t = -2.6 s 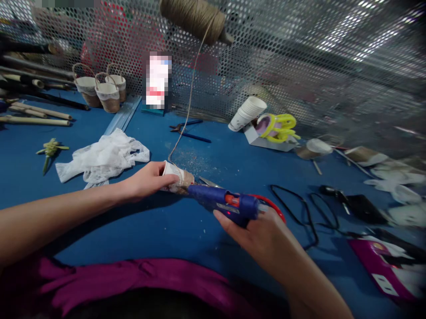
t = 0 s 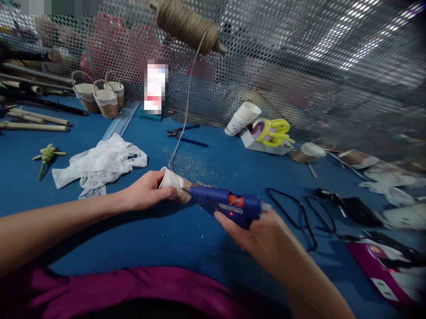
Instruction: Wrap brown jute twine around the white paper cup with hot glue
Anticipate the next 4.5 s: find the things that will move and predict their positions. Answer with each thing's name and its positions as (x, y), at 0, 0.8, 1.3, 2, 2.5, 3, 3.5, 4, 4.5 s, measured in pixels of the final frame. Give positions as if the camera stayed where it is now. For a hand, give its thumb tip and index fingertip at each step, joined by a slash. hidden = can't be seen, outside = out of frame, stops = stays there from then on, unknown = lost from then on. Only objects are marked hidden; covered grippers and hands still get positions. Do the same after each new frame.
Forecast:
twine-wrapped white paper cup: (176, 185) (177, 184) (178, 187) (178, 183) (178, 184) (183, 196) (183, 197) (181, 196) (180, 195)
blue hot glue gun: (227, 204) (235, 203) (238, 200) (244, 199) (225, 157) (219, 162) stops
brown jute twine strand: (186, 113) (186, 113) (186, 113) (186, 113) (186, 113) (186, 113) (186, 113) (189, 123) (182, 124)
left hand: (177, 191)/(184, 186) (178, 192)/(186, 187) (175, 199)/(179, 198) (176, 190)/(185, 185) (176, 193)/(182, 192) (177, 210)/(183, 210) (179, 208)/(183, 206) (179, 197)/(182, 194) (179, 195)/(180, 190)
right hand: (219, 212)/(240, 236) (222, 215)/(244, 241) (223, 210)/(250, 242) (224, 212)/(244, 234) (222, 160)/(227, 168) (187, 161)/(179, 175) (188, 163)/(176, 176) (198, 165)/(195, 167) (197, 167)/(197, 165)

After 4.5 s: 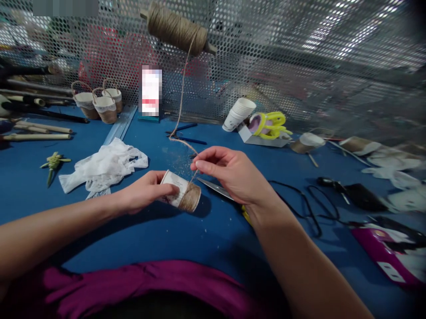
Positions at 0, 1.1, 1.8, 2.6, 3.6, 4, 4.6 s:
twine-wrapped white paper cup: (181, 192) (182, 190) (182, 190) (175, 172) (182, 175) (175, 180) (172, 181)
brown jute twine strand: (178, 124) (182, 123) (184, 121) (179, 113) (185, 109) (183, 112) (182, 117)
left hand: (180, 192)/(181, 188) (180, 196)/(183, 192) (178, 200)/(181, 195) (174, 173)/(179, 166) (178, 180)/(186, 181) (180, 174)/(182, 174) (176, 171)/(175, 178)
right hand: (194, 164)/(195, 162) (189, 165)/(190, 166) (186, 171)/(186, 172) (185, 177)/(185, 162) (201, 170)/(198, 163) (190, 189)/(191, 173) (221, 167)/(223, 162)

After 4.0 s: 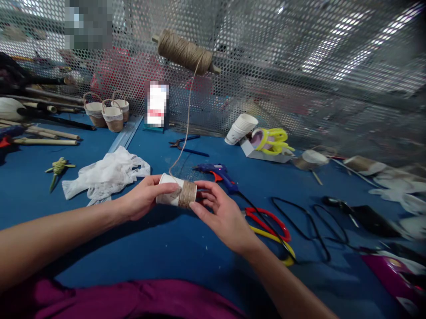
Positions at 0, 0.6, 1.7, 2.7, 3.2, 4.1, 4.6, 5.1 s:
blue hot glue gun: (216, 172) (217, 170) (220, 211) (223, 204) (225, 202) (219, 214) (222, 207) (217, 216)
left hand: (182, 186)/(184, 186) (178, 183)/(177, 189) (177, 186)/(174, 193) (178, 190)/(176, 197) (177, 192)/(176, 200) (178, 187)/(178, 194) stops
right hand: (192, 202)/(193, 185) (223, 180)/(225, 176) (214, 217)/(208, 214) (221, 216)/(213, 218) (232, 216)/(212, 216) (213, 221)/(214, 227) (220, 218)/(212, 221) (212, 224)/(213, 229)

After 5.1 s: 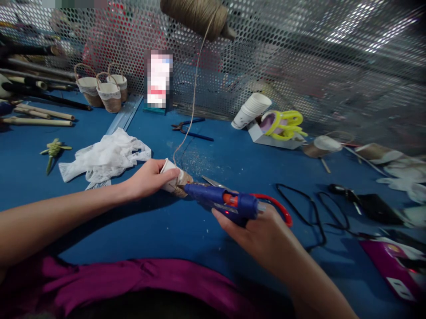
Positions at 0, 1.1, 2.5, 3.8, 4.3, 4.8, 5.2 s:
twine-wrapped white paper cup: (177, 179) (180, 179) (181, 181) (180, 181) (184, 187) (184, 189) (185, 193)
blue hot glue gun: (223, 201) hidden (247, 189) (224, 152) stops
brown jute twine strand: (193, 109) (193, 109) (193, 109) (193, 109) (199, 105) (204, 114) (204, 116)
left hand: (180, 172)/(179, 179) (180, 181)/(175, 190) (180, 186)/(172, 195) (179, 183)/(175, 190) (183, 191)/(177, 197) (189, 180)/(187, 187) (189, 186)/(188, 192)

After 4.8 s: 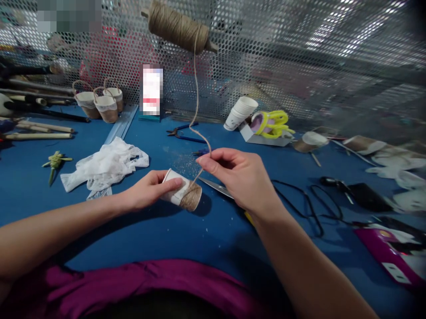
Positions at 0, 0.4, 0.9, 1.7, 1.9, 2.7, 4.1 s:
twine-wrapped white paper cup: (182, 191) (183, 194) (184, 196) (185, 196) (185, 197) (179, 173) (184, 186)
brown jute twine strand: (194, 121) (194, 122) (193, 121) (190, 118) (191, 118) (184, 111) (189, 115)
left hand: (185, 181)/(184, 189) (186, 188)/(185, 193) (185, 190)/(184, 198) (182, 197)/(177, 207) (182, 197)/(179, 205) (178, 168)/(185, 165) (184, 186)/(186, 181)
right hand: (197, 160)/(199, 163) (194, 160)/(200, 169) (193, 163)/(199, 173) (188, 172)/(190, 182) (186, 173)/(189, 182) (189, 178)/(189, 164) (197, 199)/(197, 178)

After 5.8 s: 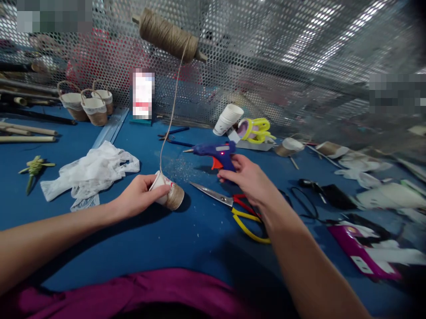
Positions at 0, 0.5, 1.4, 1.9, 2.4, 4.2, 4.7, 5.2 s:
blue hot glue gun: (218, 154) (229, 198) (214, 209) (216, 204) (216, 204) (216, 209) (214, 214) (217, 211)
right hand: (218, 171)/(220, 163) (213, 210)/(223, 220) (210, 216)/(212, 222) (210, 212)/(209, 212) (210, 212)/(211, 216) (212, 216)/(210, 222) (212, 221)/(213, 228) (215, 218)/(214, 226)

